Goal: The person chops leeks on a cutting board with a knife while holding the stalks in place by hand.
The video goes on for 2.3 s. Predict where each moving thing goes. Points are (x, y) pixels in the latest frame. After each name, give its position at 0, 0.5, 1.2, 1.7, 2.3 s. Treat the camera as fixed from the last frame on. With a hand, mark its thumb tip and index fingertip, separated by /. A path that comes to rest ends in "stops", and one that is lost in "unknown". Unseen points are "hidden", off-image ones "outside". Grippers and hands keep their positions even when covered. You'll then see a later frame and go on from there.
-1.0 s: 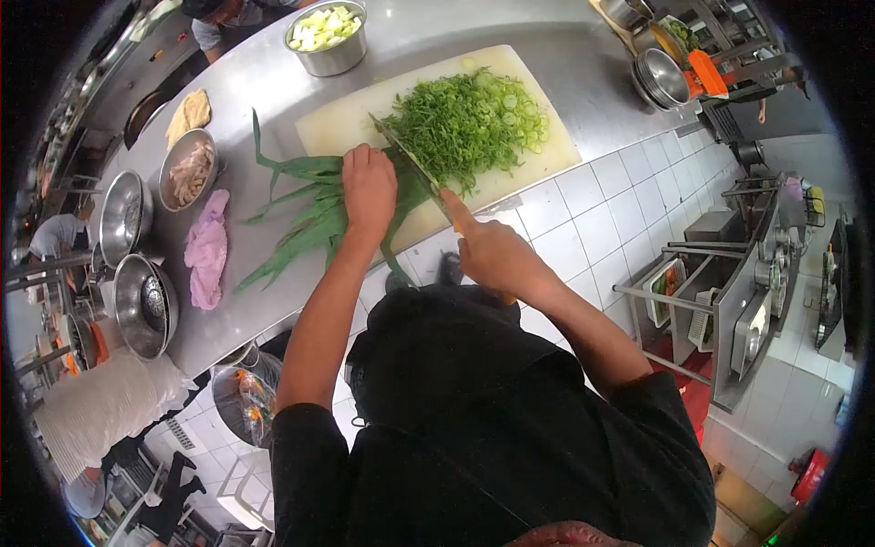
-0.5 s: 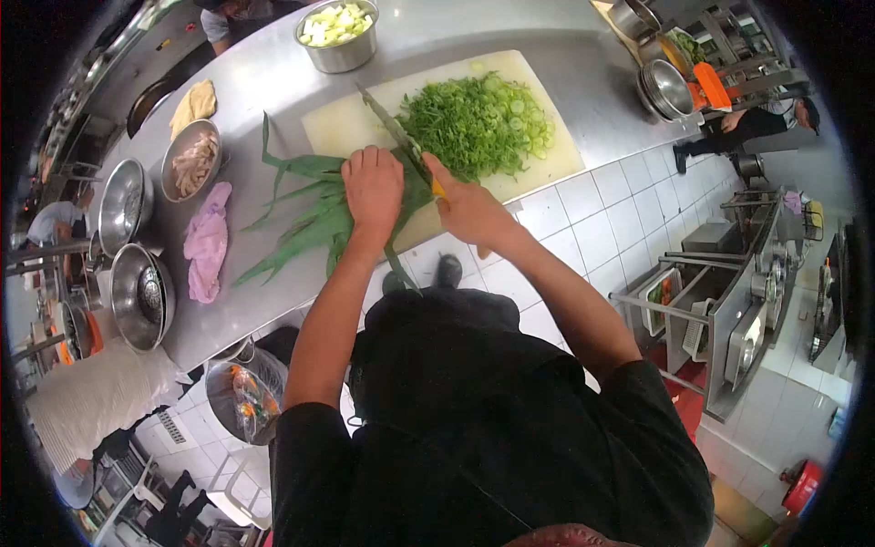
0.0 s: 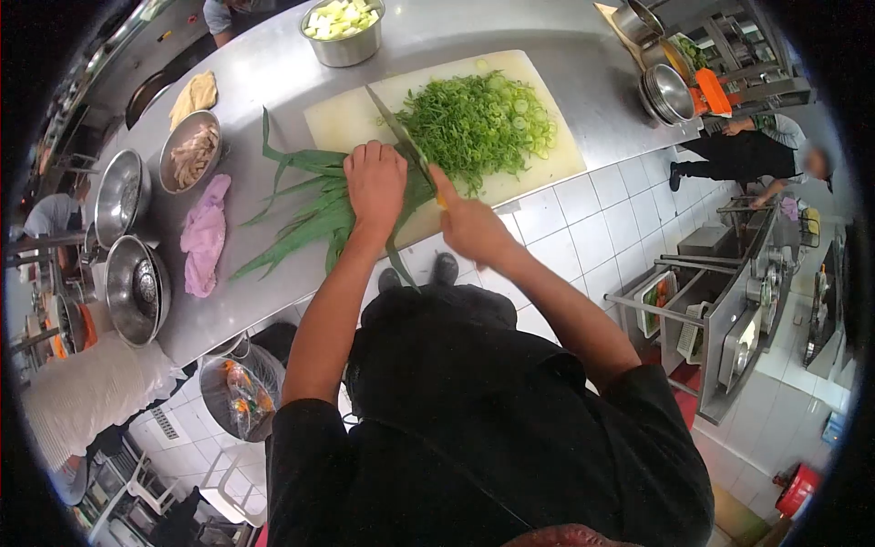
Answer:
chef's knife with yellow handle: (417, 157) (429, 173) (419, 160) (430, 177) (432, 182)
right hand: (447, 212)/(438, 162) (464, 242)/(453, 187) (452, 232)/(443, 179) (470, 245)/(456, 191) (475, 251)/(460, 192)

